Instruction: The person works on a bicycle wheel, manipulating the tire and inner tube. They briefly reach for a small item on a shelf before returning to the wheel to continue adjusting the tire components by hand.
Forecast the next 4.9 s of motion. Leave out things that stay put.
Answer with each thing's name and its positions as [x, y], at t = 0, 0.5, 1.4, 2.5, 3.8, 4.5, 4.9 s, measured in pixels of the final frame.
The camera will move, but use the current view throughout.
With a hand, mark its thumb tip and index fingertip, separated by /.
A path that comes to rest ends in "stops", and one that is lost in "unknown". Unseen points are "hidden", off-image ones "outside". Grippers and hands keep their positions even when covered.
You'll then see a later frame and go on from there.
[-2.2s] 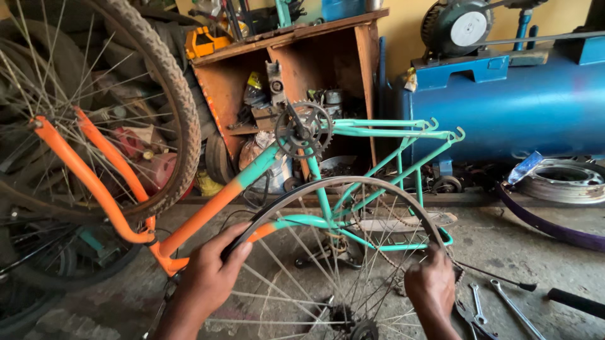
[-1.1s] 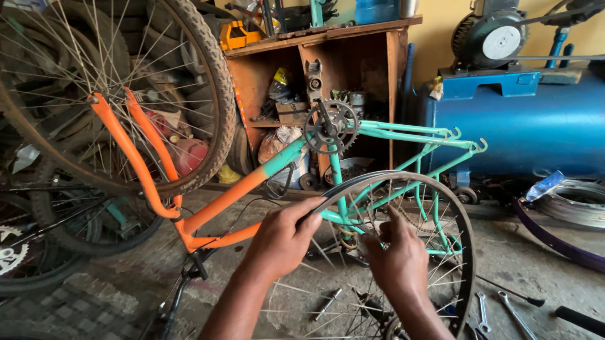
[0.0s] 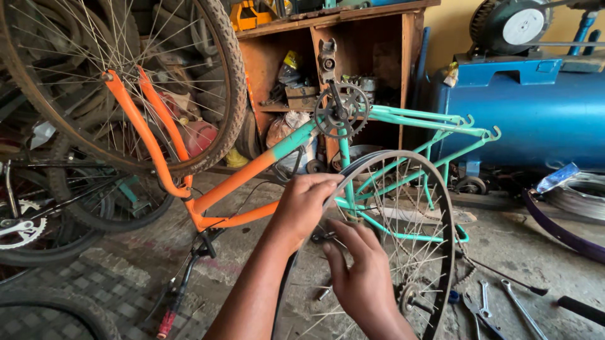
bare spoked bicycle wheel: [378, 255] [397, 259] [387, 287] [387, 285] [391, 280] [413, 269] [434, 218]
left hand: [332, 184]/[346, 181] [361, 186]/[367, 173] [333, 232]/[331, 202] [339, 256]/[341, 201] [352, 240]/[355, 214] [394, 199]/[401, 170] [428, 155]/[433, 135]
right hand: [328, 246]/[334, 222] [337, 232]/[344, 229] [336, 305]/[355, 249] [339, 242]/[343, 233] [357, 238]/[352, 229] [395, 229]/[394, 230] [425, 205]/[420, 212]

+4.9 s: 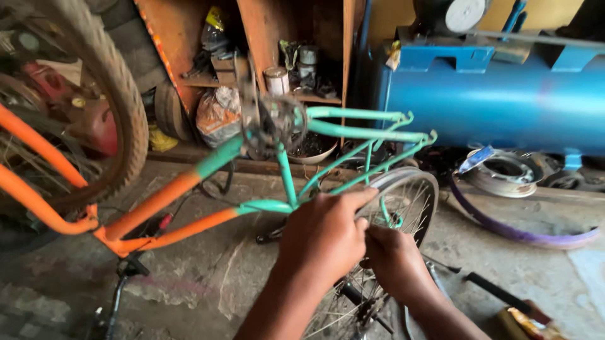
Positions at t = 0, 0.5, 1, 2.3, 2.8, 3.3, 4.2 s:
bare spoked bicycle wheel: [373, 269] outside outside hidden hidden outside outside
left hand: [368, 219]/[374, 189] outside outside unknown
right hand: [365, 238]/[360, 241] outside outside outside outside outside outside

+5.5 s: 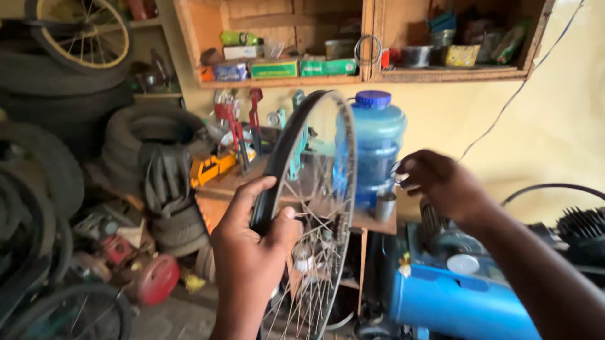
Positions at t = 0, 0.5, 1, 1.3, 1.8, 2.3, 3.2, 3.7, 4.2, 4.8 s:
bare spoked bicycle wheel: [307, 227] outside outside outside outside outside outside outside outside outside
round metal spoke wrench: [399, 173] outside outside outside outside outside outside outside outside outside
left hand: [289, 211]/[274, 185] outside outside outside outside outside outside outside outside outside
right hand: [409, 164]/[400, 169] outside outside outside outside outside outside outside outside outside

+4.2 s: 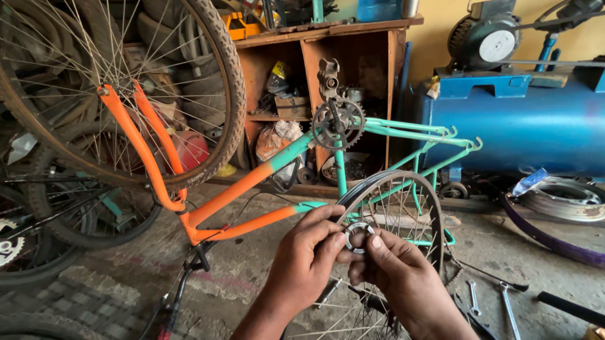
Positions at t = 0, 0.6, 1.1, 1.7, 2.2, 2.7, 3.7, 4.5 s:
bare spoked bicycle wheel: [373, 269] [378, 270] [377, 272] [355, 286] [372, 275] [370, 276] [373, 268] [379, 270]
round metal spoke wrench: [358, 237] [356, 240] [364, 240] [351, 230] [369, 223] [361, 222] [347, 225] [355, 224]
left hand: [339, 234]/[342, 235] [341, 234]/[340, 236] [346, 233]/[348, 233] [323, 236]/[327, 211] [329, 237]/[339, 209] [325, 236]/[333, 209] [331, 235]/[339, 210] [338, 234]/[347, 209]
right hand: [376, 237]/[353, 242] [353, 264]/[360, 228] [380, 238]/[359, 239] [358, 241]/[353, 232] [388, 227]/[369, 225] [379, 232]/[360, 221] [353, 233]/[352, 223] [348, 228]/[346, 222]

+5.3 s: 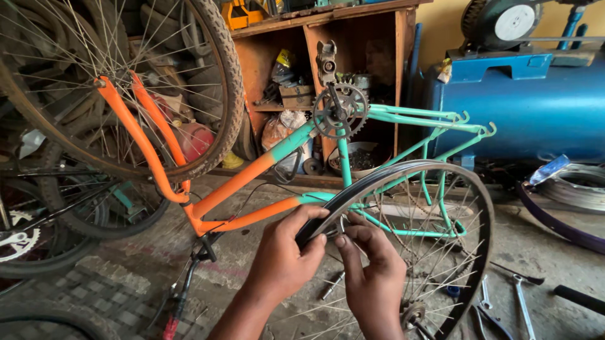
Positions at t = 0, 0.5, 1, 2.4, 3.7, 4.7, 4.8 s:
bare spoked bicycle wheel: [388, 264] [390, 267] [376, 264] [373, 255] [393, 265] [375, 264] [379, 264]
round metal spoke wrench: [341, 225] [343, 225] [364, 215] [343, 222] [371, 221] [332, 225] [334, 228]
left hand: [320, 238]/[322, 215] [330, 234]/[332, 214] [320, 255]/[325, 209] [316, 266]/[323, 209] [341, 259]/[355, 206] [318, 238]/[319, 211] [320, 239]/[321, 213]
right hand: [342, 240]/[347, 234] [350, 232]/[349, 223] [360, 229]/[365, 226] [343, 234]/[350, 233] [370, 227]/[371, 215] [330, 234]/[330, 232] [328, 236]/[334, 232]

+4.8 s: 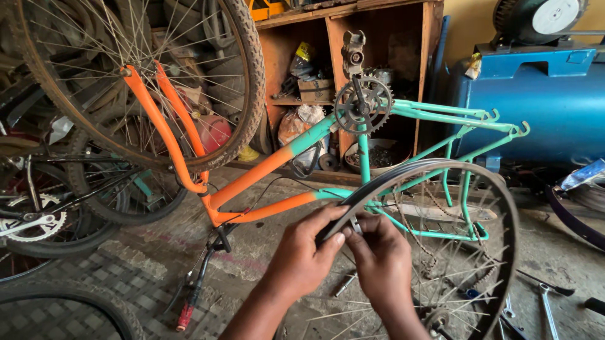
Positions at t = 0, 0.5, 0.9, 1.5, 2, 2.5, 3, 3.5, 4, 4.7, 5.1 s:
bare spoked bicycle wheel: [402, 264] [399, 261] [400, 264] [407, 264] [411, 267] [425, 270] [413, 267] [403, 268] [404, 267] [410, 273] [413, 275]
round metal spoke wrench: [354, 225] [357, 229] [351, 231] [352, 233] [356, 234] [371, 231] [370, 237] [357, 224] [357, 224] [369, 232] [371, 228]
left hand: [341, 236]/[343, 209] [326, 248]/[326, 222] [330, 247]/[334, 217] [339, 240]/[342, 222] [345, 241]/[348, 223] [356, 238]/[360, 220] [346, 251]/[346, 218] [343, 238]/[343, 215] [347, 236]/[348, 217] [359, 240]/[361, 216] [358, 238]/[361, 215]
right hand: [348, 233]/[354, 229] [355, 244]/[365, 241] [355, 232]/[354, 232] [360, 218]/[348, 225] [365, 224]/[352, 225] [369, 234]/[371, 224] [372, 243]/[377, 235] [360, 230]/[356, 219] [357, 240]/[358, 234] [354, 243]/[363, 216] [366, 238]/[390, 212]

